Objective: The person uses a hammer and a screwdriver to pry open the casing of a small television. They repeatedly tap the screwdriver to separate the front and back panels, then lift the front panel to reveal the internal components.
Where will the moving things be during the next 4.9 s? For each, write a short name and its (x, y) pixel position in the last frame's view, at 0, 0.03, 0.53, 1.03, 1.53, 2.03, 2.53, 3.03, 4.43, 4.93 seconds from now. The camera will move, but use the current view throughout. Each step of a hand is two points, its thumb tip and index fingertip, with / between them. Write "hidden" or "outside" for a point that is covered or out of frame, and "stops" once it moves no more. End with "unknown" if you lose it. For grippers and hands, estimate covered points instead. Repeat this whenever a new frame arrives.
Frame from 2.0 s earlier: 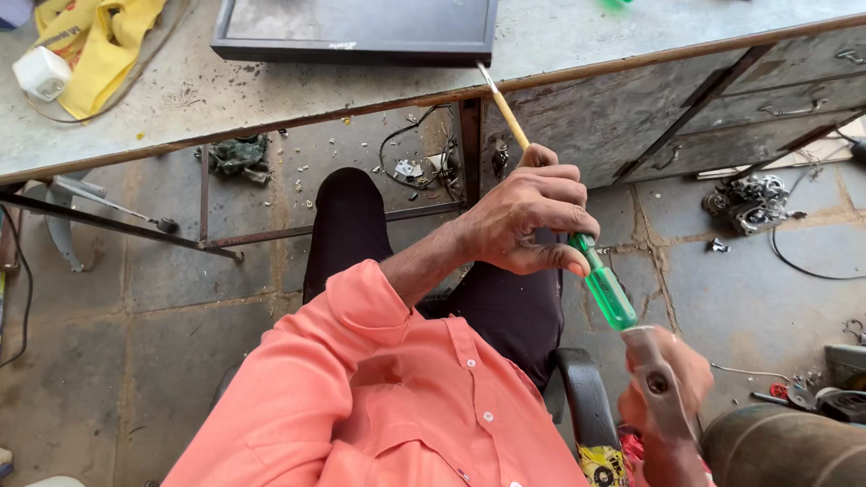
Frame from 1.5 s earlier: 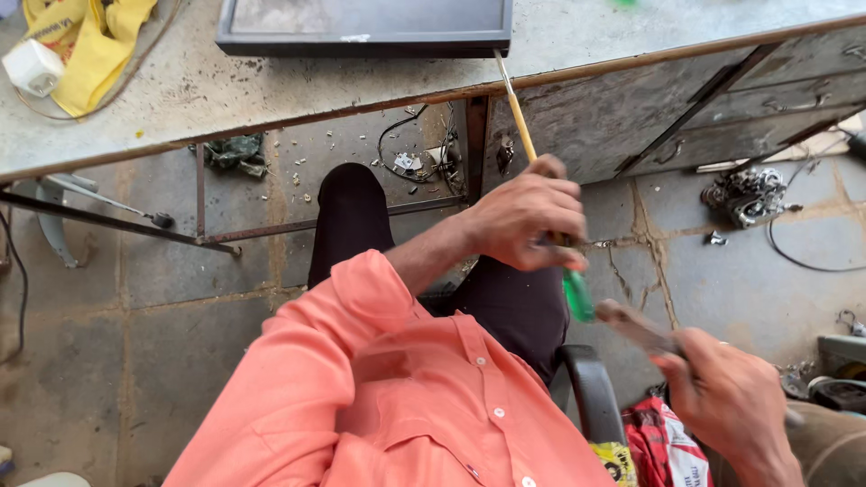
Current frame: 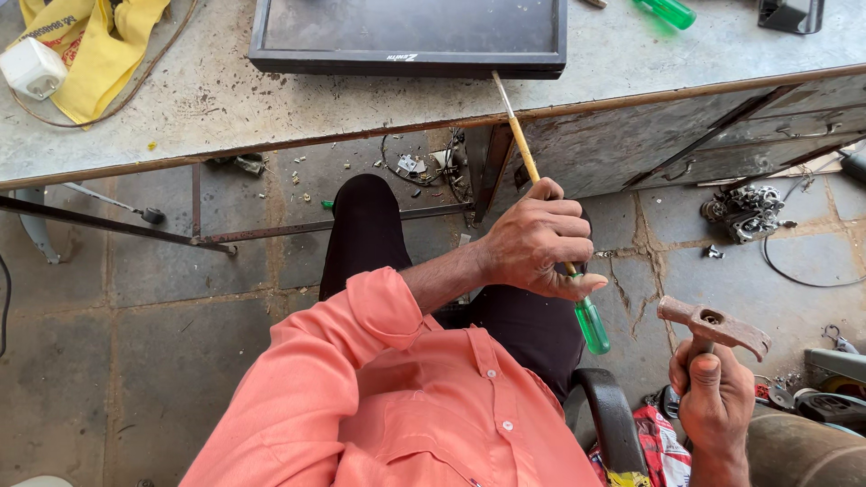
long screwdriver with yellow shaft and green handle: (536, 180) (537, 180) (527, 174) (527, 179) (535, 178) (542, 171) (542, 154) (530, 147) (498, 161) (489, 170)
claw hammer: (701, 354) (701, 354) (750, 428) (656, 429) (627, 402) (665, 433) (624, 375) (664, 341) (646, 246) (643, 245)
left hand: (604, 288)/(563, 264) (605, 288)/(563, 264) (590, 269)/(547, 259) (573, 240)/(533, 233) (588, 226)/(550, 229) (585, 219)/(552, 226) (595, 216)/(560, 221) (557, 221)/(536, 219) (560, 257)/(522, 247) (548, 262)/(513, 252)
right hand: (711, 359)/(680, 361) (711, 359)/(680, 361) (719, 404)/(712, 406) (616, 386)/(646, 390) (604, 400)/(627, 385) (614, 379)/(641, 412) (612, 357)/(624, 353) (646, 333)/(641, 318) (645, 245)/(635, 248) (643, 246)/(632, 248)

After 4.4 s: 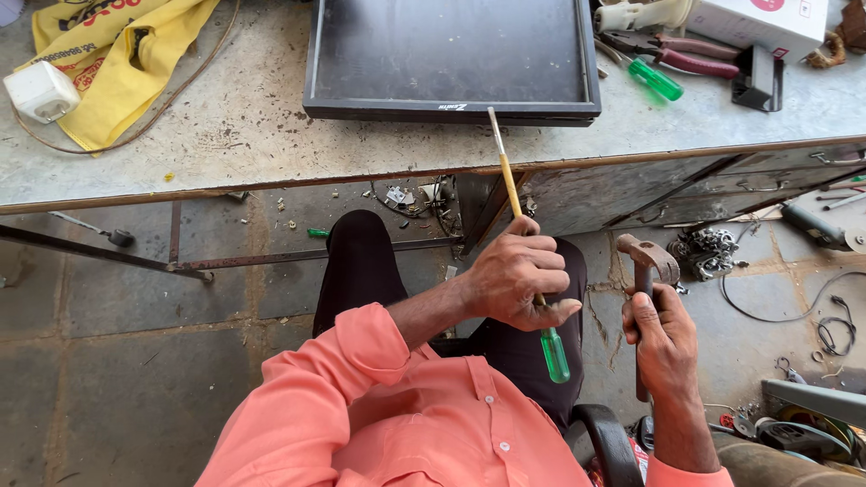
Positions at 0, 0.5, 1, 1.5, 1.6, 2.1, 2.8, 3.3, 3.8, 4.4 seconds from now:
long screwdriver with yellow shaft and green handle: (518, 214) (509, 221) (509, 218) (508, 223) (513, 225) (516, 231) (491, 211) (487, 205) (501, 209) (508, 232)
claw hammer: (644, 298) (641, 295) (642, 301) (641, 442) (620, 440) (614, 464) (585, 401) (671, 247) (667, 104) (671, 92)
small black flat-screen television: (451, 43) (451, 43) (451, 43) (451, 43) (451, 43) (451, 43) (451, 43) (451, 43) (451, 43) outside
left hand: (576, 309)/(539, 297) (565, 314)/(530, 301) (568, 309)/(526, 298) (562, 290)/(520, 289) (564, 288)/(521, 287) (572, 273)/(529, 278) (526, 273)/(502, 277) (514, 265)/(501, 263) (546, 292)/(516, 277) (563, 363)/(528, 303)
right hand: (642, 295)/(631, 297) (639, 296)/(628, 297) (643, 308)/(632, 303) (609, 438)/(617, 421) (593, 421)/(608, 408) (582, 425)/(601, 412) (580, 411)/(596, 404) (663, 248)/(674, 242) (632, 86)/(647, 78) (564, 63)/(581, 103)

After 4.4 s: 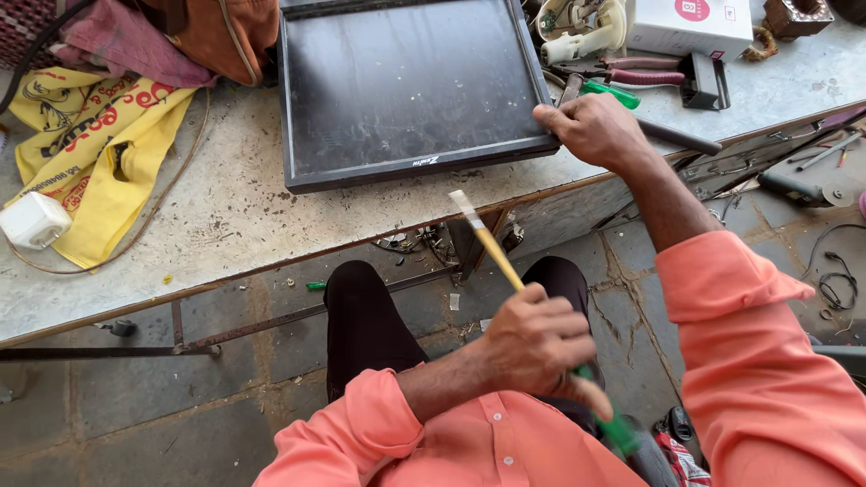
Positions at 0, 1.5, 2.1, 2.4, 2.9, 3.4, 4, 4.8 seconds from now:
long screwdriver with yellow shaft and green handle: (522, 291) (569, 262) (570, 254) (580, 256) (618, 241) (556, 277) (528, 266) (506, 265)
small black flat-screen television: (413, 81) (428, 89) (424, 97) (430, 94) (425, 99) (433, 109) (433, 109) (424, 97)
left hand: (606, 415)/(558, 358) (505, 152)/(485, 142) (502, 153)/(482, 143) (482, 164)/(458, 141) (476, 152)/(460, 143) (479, 154)/(460, 142) (479, 154)/(462, 140) (471, 154)/(451, 136)
right hand: (537, 110)/(560, 141) (603, 327)/(607, 303) (599, 319)/(609, 298) (609, 330)/(617, 295) (680, 302)/(670, 270) (583, 347)/(591, 320) (554, 331)/(560, 306) (518, 328)/(521, 298)

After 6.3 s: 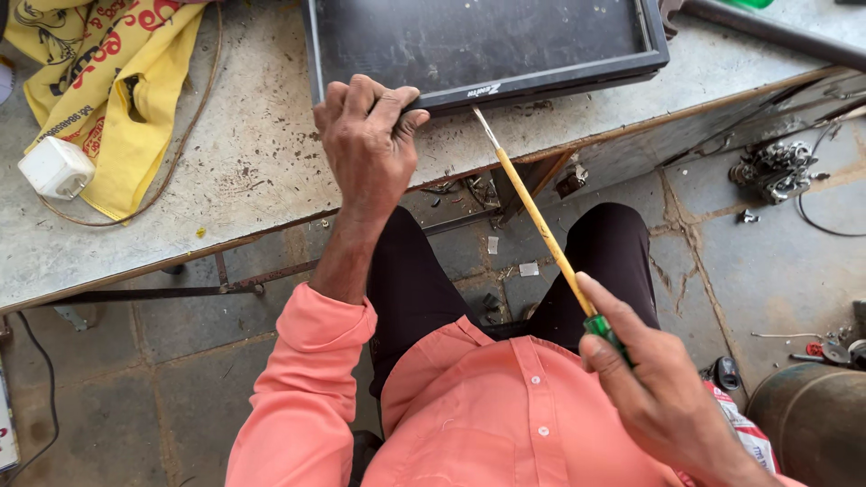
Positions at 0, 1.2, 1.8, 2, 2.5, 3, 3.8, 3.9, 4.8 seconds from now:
long screwdriver with yellow shaft and green handle: (552, 246) (549, 221) (537, 218) (528, 216) (523, 236) (515, 224) (537, 224) (541, 220) (519, 215)
small black flat-screen television: (480, 24) (486, 31) (484, 27) (504, 3) (497, 5) (509, 12) outside outside (520, 14)
left hand: (436, 107)/(416, 87) (490, 106)/(467, 89) (484, 105)/(463, 91) (492, 117)/(464, 88) (475, 101)/(455, 88) (482, 103)/(463, 94) (525, 32)/outside (526, 37)/outside (514, 31)/outside
right hand: (596, 347)/(591, 281) (563, 297)/(568, 256) (546, 282)/(553, 250) (536, 249)/(537, 233) (531, 292)/(532, 303) (511, 264)/(508, 267) (547, 299)/(551, 263) (551, 287)/(556, 253) (519, 277)/(529, 249)

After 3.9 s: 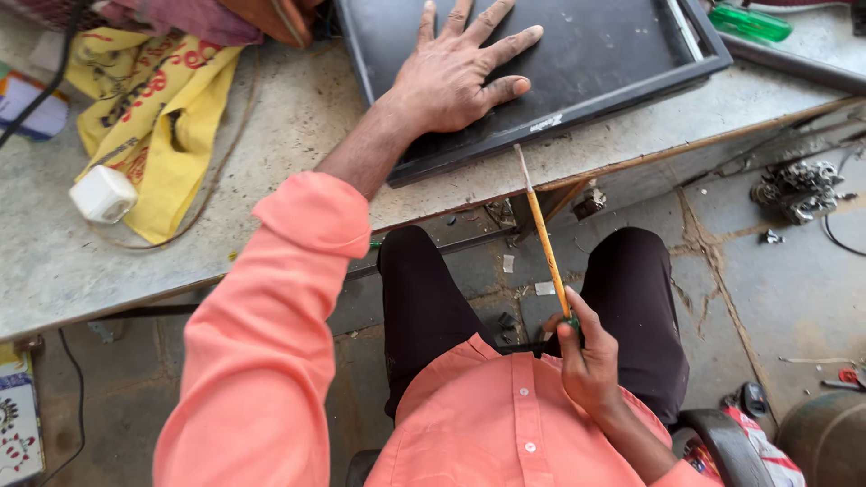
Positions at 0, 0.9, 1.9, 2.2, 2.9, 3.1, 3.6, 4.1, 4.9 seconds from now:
long screwdriver with yellow shaft and green handle: (549, 254) (529, 246) (577, 251) (553, 258) (592, 273) (590, 271) (604, 282) (622, 291) (612, 314)
small black flat-screen television: (521, 49) (526, 64) (519, 60) (520, 65) (511, 83) (510, 84) (491, 84) (511, 91) (515, 97)
left hand: (532, 86)/(538, 28) (521, 80)/(541, 42) (521, 97)/(541, 60) (513, 89)/(535, 57) (420, 213)/(420, 156) (421, 195)/(422, 167) (493, 206)/(486, 176) (472, 228)/(471, 199) (528, 251)/(517, 217)
right hand: (560, 321)/(564, 287) (528, 307)/(539, 280) (617, 348)/(610, 283) (572, 351)/(574, 279) (660, 343)/(629, 294) (657, 343)/(628, 288) (639, 387)/(640, 326) (648, 393)/(653, 337) (653, 418)/(651, 362)

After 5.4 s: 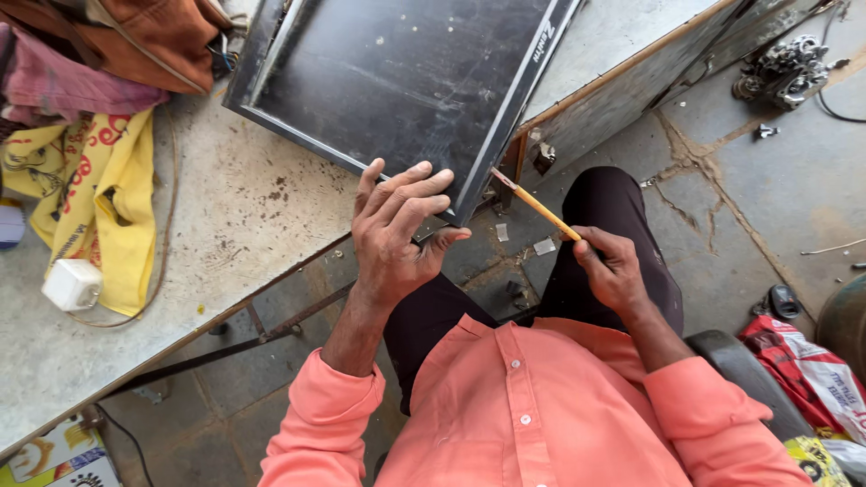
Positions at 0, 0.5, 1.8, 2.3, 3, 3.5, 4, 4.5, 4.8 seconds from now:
long screwdriver with yellow shaft and green handle: (552, 219) (630, 234) (584, 240) (639, 212) (639, 227) (652, 202) (640, 219) (622, 160) (657, 162)
small black flat-screen television: (406, 68) (411, 71) (397, 75) (393, 74) (434, 79) (433, 44) (445, 37) (431, 46) (438, 48)
left hand: (475, 230)/(447, 208) (477, 226)/(452, 205) (469, 223)/(436, 195) (469, 221)/(440, 190) (478, 228)/(455, 199) (521, 217)/(490, 187) (463, 183)/(443, 164) (500, 184)/(476, 177) (528, 165)/(500, 159)
right hand: (576, 245)/(568, 236) (699, 280)/(702, 260) (614, 269)/(609, 244) (732, 222)/(725, 188) (720, 271)/(713, 247) (705, 252)/(703, 236) (681, 269)/(685, 241) (662, 206)/(665, 176) (691, 219)/(697, 184)

